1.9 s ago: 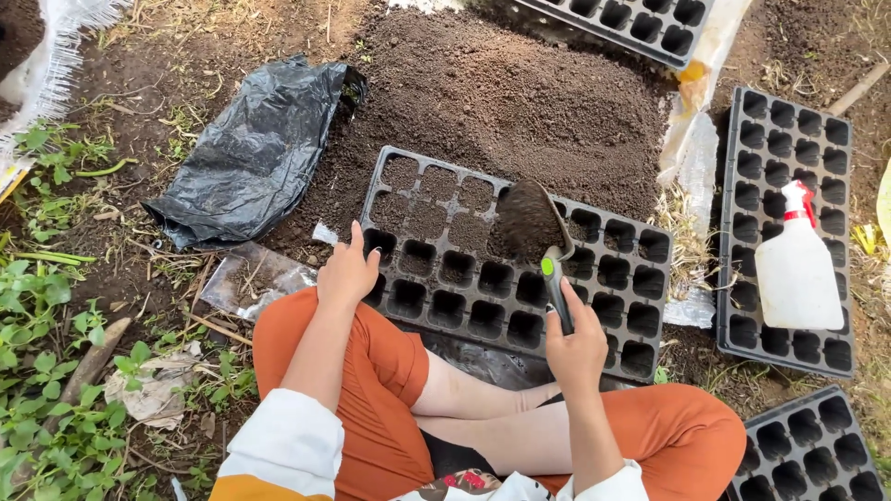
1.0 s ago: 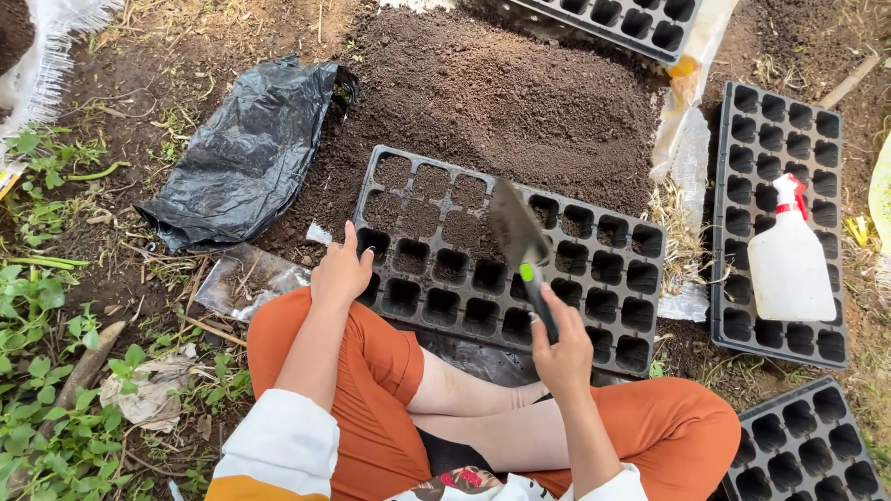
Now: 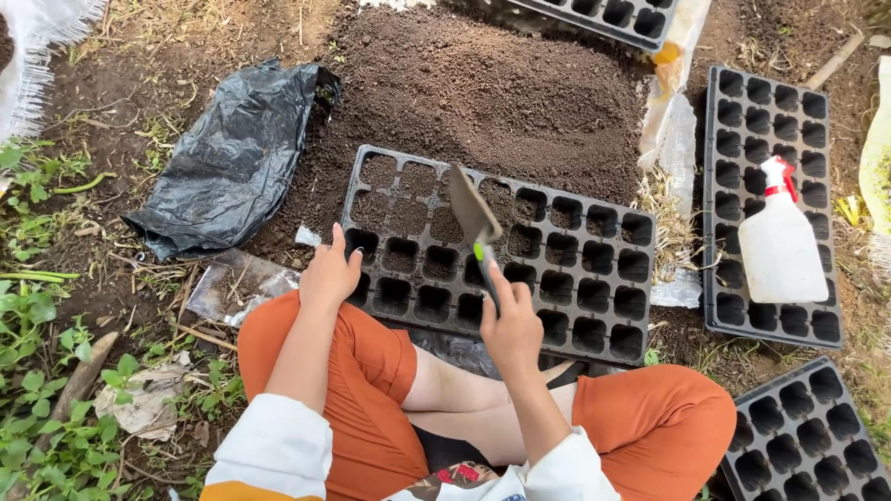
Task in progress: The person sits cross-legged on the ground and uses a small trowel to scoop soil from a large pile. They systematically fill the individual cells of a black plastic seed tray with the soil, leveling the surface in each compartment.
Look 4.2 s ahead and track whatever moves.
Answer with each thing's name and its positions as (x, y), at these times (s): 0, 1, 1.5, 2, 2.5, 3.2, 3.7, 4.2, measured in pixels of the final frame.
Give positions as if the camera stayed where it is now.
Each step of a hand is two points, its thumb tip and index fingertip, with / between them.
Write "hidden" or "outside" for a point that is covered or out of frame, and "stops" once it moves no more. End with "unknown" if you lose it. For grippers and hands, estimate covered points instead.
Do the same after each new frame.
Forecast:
small trowel with grey and green handle: (479, 234) (564, 197) (636, 114) (553, 105) (562, 149) (564, 242) (557, 246) (557, 261)
right hand: (491, 298)/(490, 270) (566, 250)/(579, 223) (626, 151)/(647, 145) (569, 148)/(574, 139) (600, 188)/(592, 176) (573, 296)/(588, 281) (558, 313)/(576, 287) (551, 327)/(569, 297)

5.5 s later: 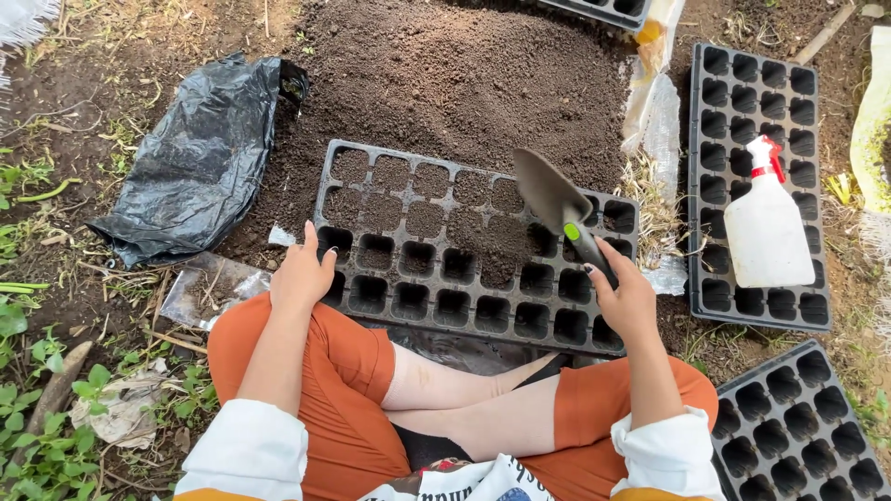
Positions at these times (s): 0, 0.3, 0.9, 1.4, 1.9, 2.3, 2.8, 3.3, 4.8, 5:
small trowel with grey and green handle: (565, 217) (528, 244) (541, 216) (518, 237) (491, 253) (619, 120) (560, 116) (521, 119) (570, 250) (567, 251)
right hand: (593, 269)/(599, 240) (559, 295)/(565, 265) (556, 272)/(565, 246) (551, 293)/(553, 260) (539, 296)/(532, 267) (613, 165)/(631, 148) (557, 153)/(565, 146) (541, 148)/(539, 140) (563, 311)/(581, 286) (557, 312)/(577, 288)

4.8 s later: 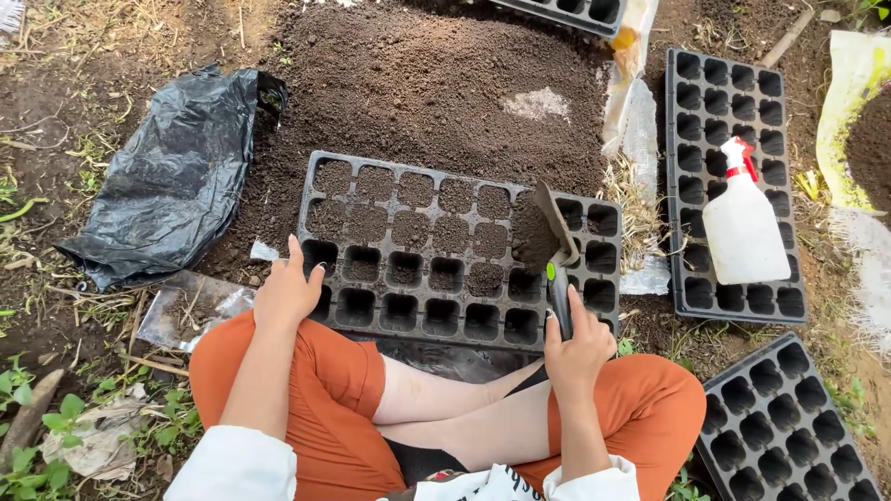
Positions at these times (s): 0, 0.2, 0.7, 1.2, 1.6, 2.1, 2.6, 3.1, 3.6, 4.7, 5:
small trowel with grey and green handle: (557, 256) (555, 257) (534, 260) (553, 267) (579, 263) (572, 264) (561, 266) (530, 234) (547, 226) (582, 78) (558, 64)
right hand: (553, 318)/(569, 292) (547, 318)/(565, 294) (535, 321)/(552, 297) (546, 326)/(565, 301) (564, 323)/(585, 301) (559, 321)/(582, 299) (553, 324)/(574, 300) (529, 293)/(544, 265) (543, 279)/(562, 254) (581, 131)/(598, 103) (572, 109)/(578, 82)

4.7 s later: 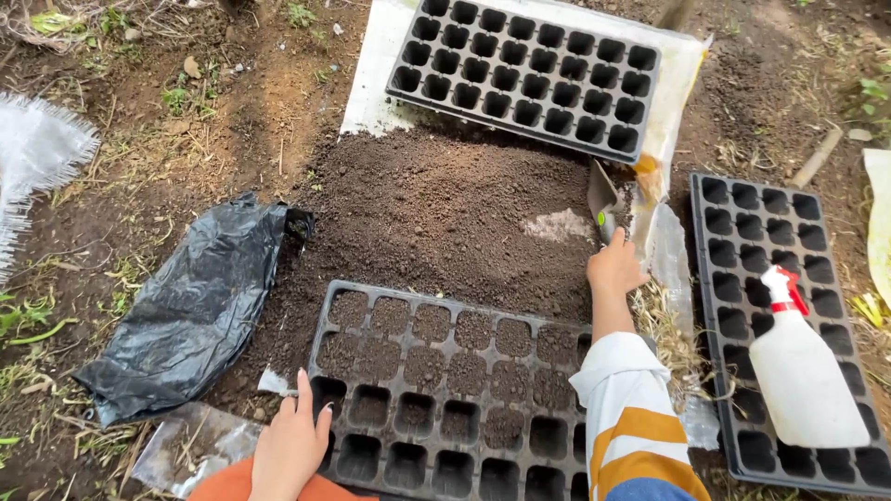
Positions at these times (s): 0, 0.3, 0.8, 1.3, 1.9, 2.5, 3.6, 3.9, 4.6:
small trowel with grey and green handle: (603, 207) (578, 193) (547, 198) (533, 254) (558, 299) (649, 412) (626, 410) (626, 409) (616, 414)
right hand: (604, 258)/(620, 230) (594, 236)/(599, 209) (562, 227)/(566, 217) (563, 277)/(560, 267) (605, 334)/(590, 318) (668, 479)/(669, 459) (620, 479)/(639, 452) (622, 481)/(639, 452) (616, 494)/(632, 459)

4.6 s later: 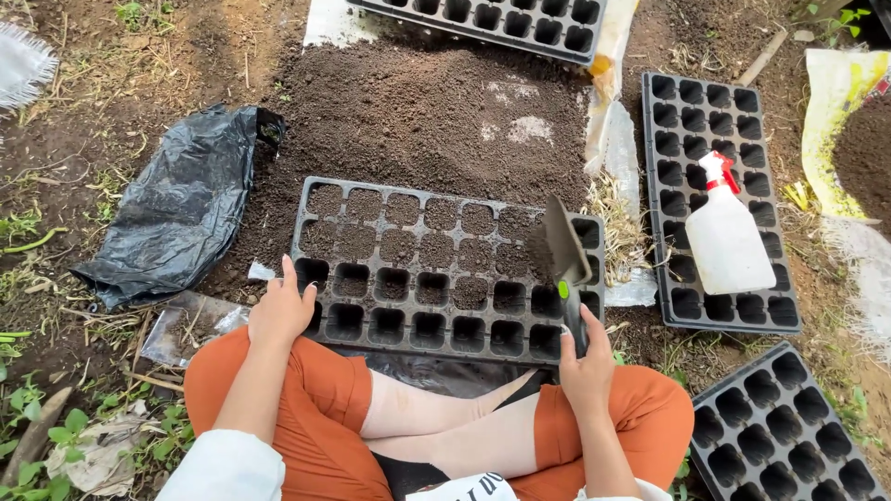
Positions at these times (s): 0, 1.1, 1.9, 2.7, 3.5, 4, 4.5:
small trowel with grey and green handle: (568, 273) (586, 279) (547, 279) (503, 274) (592, 241) (558, 214) (455, 160)
right hand: (568, 335)/(581, 309) (575, 334)/(594, 315) (545, 334)/(558, 314) (503, 331)/(515, 308) (577, 289)/(598, 275) (564, 260)/(574, 247) (475, 178)/(475, 177)

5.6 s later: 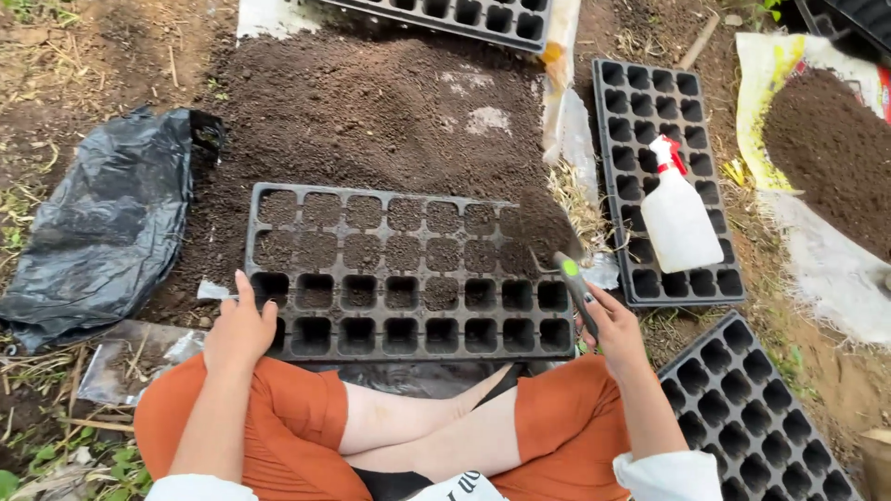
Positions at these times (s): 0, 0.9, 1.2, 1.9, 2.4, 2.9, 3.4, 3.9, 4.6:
small trowel with grey and green handle: (561, 256) (571, 279) (575, 274) (567, 245) (445, 119) (435, 146) (509, 257) (528, 274) (569, 280)
right hand: (591, 303)/(586, 287) (569, 335)/(582, 312) (570, 328)/(585, 306) (571, 299)/(580, 280) (452, 157)/(459, 145) (473, 172)/(466, 163) (537, 300)/(529, 284) (556, 306)/(540, 314) (570, 343)/(586, 319)

